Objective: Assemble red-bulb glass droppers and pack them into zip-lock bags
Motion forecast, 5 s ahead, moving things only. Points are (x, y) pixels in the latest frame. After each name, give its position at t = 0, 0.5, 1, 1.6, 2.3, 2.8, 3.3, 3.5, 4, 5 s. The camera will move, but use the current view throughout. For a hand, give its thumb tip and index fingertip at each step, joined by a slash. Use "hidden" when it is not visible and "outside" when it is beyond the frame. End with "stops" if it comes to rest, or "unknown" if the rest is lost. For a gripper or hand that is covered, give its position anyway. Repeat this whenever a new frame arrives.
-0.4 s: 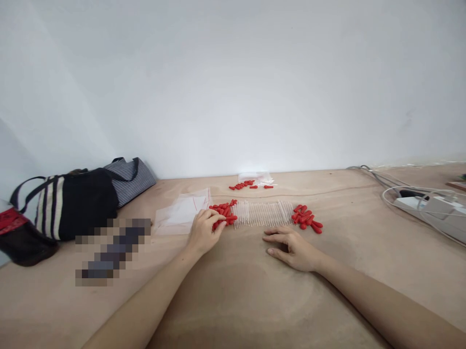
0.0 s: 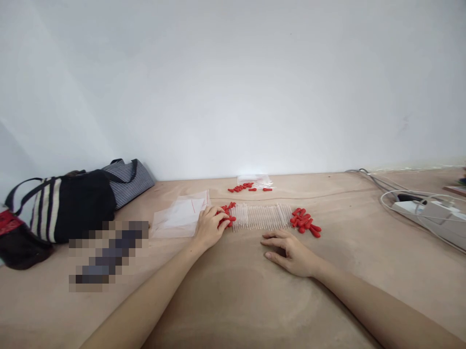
red rubber bulb: hidden (247, 244) (240, 237) (243, 240) (245, 236) (244, 237) (245, 241) stops
clear glass dropper tube: hidden hidden hidden (277, 205) (261, 236) (261, 239) (260, 241) (261, 242) (262, 244) (262, 240)
left hand: (229, 220)/(231, 220) (247, 247)/(247, 245) (242, 233)/(243, 236) (247, 238)/(241, 237) (246, 241)/(251, 235) (249, 242)/(251, 238) (249, 243)/(252, 244) (249, 244)/(253, 245) (251, 247)/(253, 247) (250, 243)/(253, 243)
right hand: (269, 257)/(259, 244) (282, 214)/(281, 212) (278, 209)/(282, 214) (279, 207)/(279, 210) (268, 239)/(262, 240) (265, 241)/(258, 242) (266, 243)/(258, 245) stops

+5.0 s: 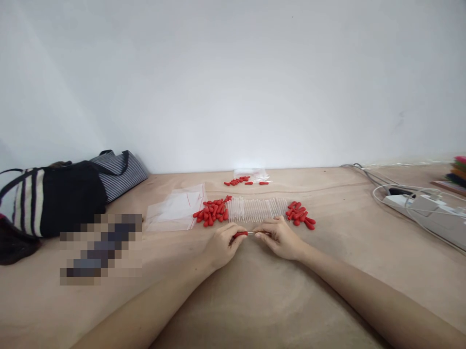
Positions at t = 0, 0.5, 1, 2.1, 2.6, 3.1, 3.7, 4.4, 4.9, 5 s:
red rubber bulb: (241, 234) (268, 195) stops
clear glass dropper tube: (257, 233) (276, 205) (274, 210) stops
clear glass dropper tube: hidden hidden hidden hidden (282, 199) (260, 233) (260, 233) (259, 236) (260, 240) (260, 240)
left hand: (245, 236)/(248, 236) (222, 219)/(218, 214) (225, 219)/(222, 217) (244, 242)/(244, 232) (243, 233)/(244, 234) (247, 236)/(252, 234) (248, 235)/(252, 235) (248, 238)/(251, 240) (250, 243)/(250, 246) (250, 243)/(250, 246)
right hand: (258, 234)/(254, 239) (277, 203)/(275, 211) (275, 207)/(275, 211) (283, 201)/(287, 206) (280, 191)/(278, 197) (265, 236)/(256, 236) (264, 237)/(256, 237) (262, 238)/(252, 238) (261, 240)/(252, 242) (260, 241)/(251, 243)

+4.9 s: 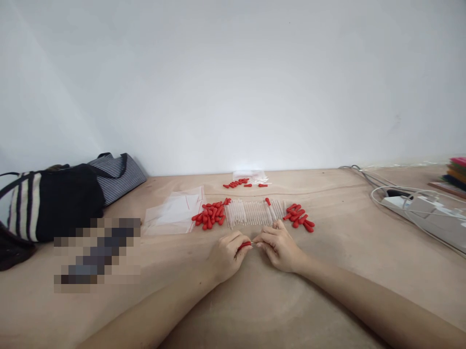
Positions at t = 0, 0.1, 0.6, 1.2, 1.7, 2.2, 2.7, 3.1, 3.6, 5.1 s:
red rubber bulb: (245, 244) (245, 244) (243, 239) (272, 201) stops
clear glass dropper tube: (260, 243) (260, 243) (258, 241) (280, 211) (276, 214) stops
red rubber bulb: hidden hidden hidden hidden hidden hidden (230, 218) (243, 232) (244, 232) (244, 242)
clear glass dropper tube: hidden hidden hidden hidden hidden hidden (285, 201) (266, 230) (259, 233) (260, 243)
left hand: (250, 246)/(250, 249) (250, 246)/(250, 250) (249, 241)/(249, 243) (240, 237)/(242, 229) (230, 229)/(231, 227) (223, 222)/(221, 221) (226, 221)/(228, 222) (240, 234)/(246, 231) (241, 236)/(248, 231) (249, 244)/(252, 245)
right hand: (261, 244)/(252, 245) (260, 244)/(251, 247) (264, 244)/(263, 245) (278, 206)/(283, 216) (289, 201)/(294, 205) (282, 204)/(287, 206) (286, 192)/(286, 198) (270, 232)/(264, 232) (262, 236)/(256, 237) (262, 242)/(256, 244)

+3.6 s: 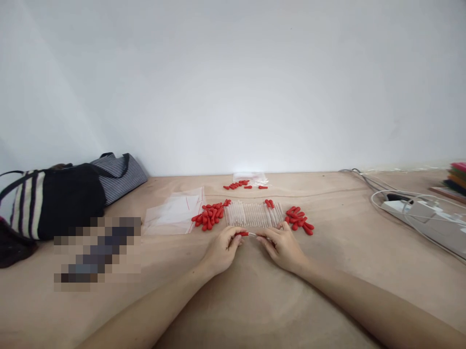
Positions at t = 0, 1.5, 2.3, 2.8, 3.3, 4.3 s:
red rubber bulb: (243, 234) (243, 244) (243, 243) (263, 210) (277, 202) (279, 203)
clear glass dropper tube: (258, 235) (259, 245) (260, 243) (275, 218) (283, 213) (281, 217)
left hand: (241, 237)/(247, 233) (248, 246)/(251, 247) (249, 245)/(248, 249) (242, 240)/(242, 226) (238, 239)/(239, 230) (243, 230)/(244, 229)
right hand: (261, 238)/(255, 238) (261, 244)/(255, 246) (259, 244)/(254, 246) (272, 218)/(274, 227) (279, 208)/(279, 211) (291, 217)/(293, 219)

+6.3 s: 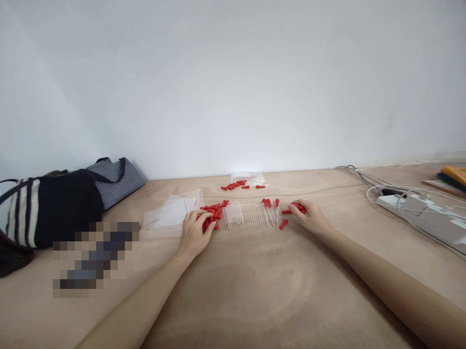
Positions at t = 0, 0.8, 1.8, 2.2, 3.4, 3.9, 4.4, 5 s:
bunch of red rubber bulbs: (299, 209) (218, 215) stops
red rubber bulb: (283, 224) (283, 224) (283, 223) (252, 213) hidden hidden hidden hidden
red rubber bulb: (287, 211) (287, 211) (289, 217) (258, 210) (287, 203) (277, 215) (262, 234) (257, 233)
clear glass dropper tube: hidden hidden hidden hidden hidden hidden (252, 242) (245, 235)
left hand: (213, 221)/(214, 216) (215, 227)/(205, 207) (220, 224)/(221, 219) (207, 217)/(206, 209) (217, 222)/(215, 212) (231, 231)/(234, 227) (251, 227)/(250, 234) (242, 239)/(245, 239)
right hand: (290, 207)/(289, 210) (231, 203)/(231, 203) (287, 225)/(284, 224) (257, 213)/(256, 213) (277, 210)/(283, 212) unknown

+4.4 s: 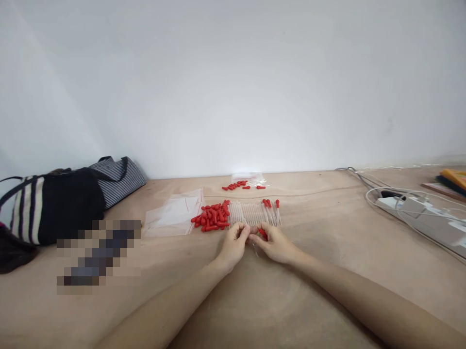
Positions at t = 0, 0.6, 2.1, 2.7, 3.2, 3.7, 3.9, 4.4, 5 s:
red rubber bulb: (262, 234) (258, 233) (262, 237) (261, 237) (258, 236) (251, 226) (251, 227) (251, 228) (246, 220)
clear glass dropper tube: (253, 242) (245, 235) (246, 239) (245, 239) (244, 238) (237, 229) (237, 230) (237, 231) (234, 226)
left hand: (251, 227)/(250, 234) (242, 239)/(246, 239) (247, 241)/(251, 243) (245, 240)/(247, 242) (244, 239)/(246, 240) (235, 233)/(241, 231) (234, 234)/(241, 231) (235, 234)/(240, 232) (232, 230)/(236, 227)
right hand: (253, 235)/(254, 238) (256, 237)/(252, 234) (251, 244)/(250, 240) (251, 243)/(251, 241) (256, 236)/(255, 230) (276, 209)/(280, 210) (274, 206)/(277, 209) (276, 206)/(277, 208) (278, 205)/(280, 209)

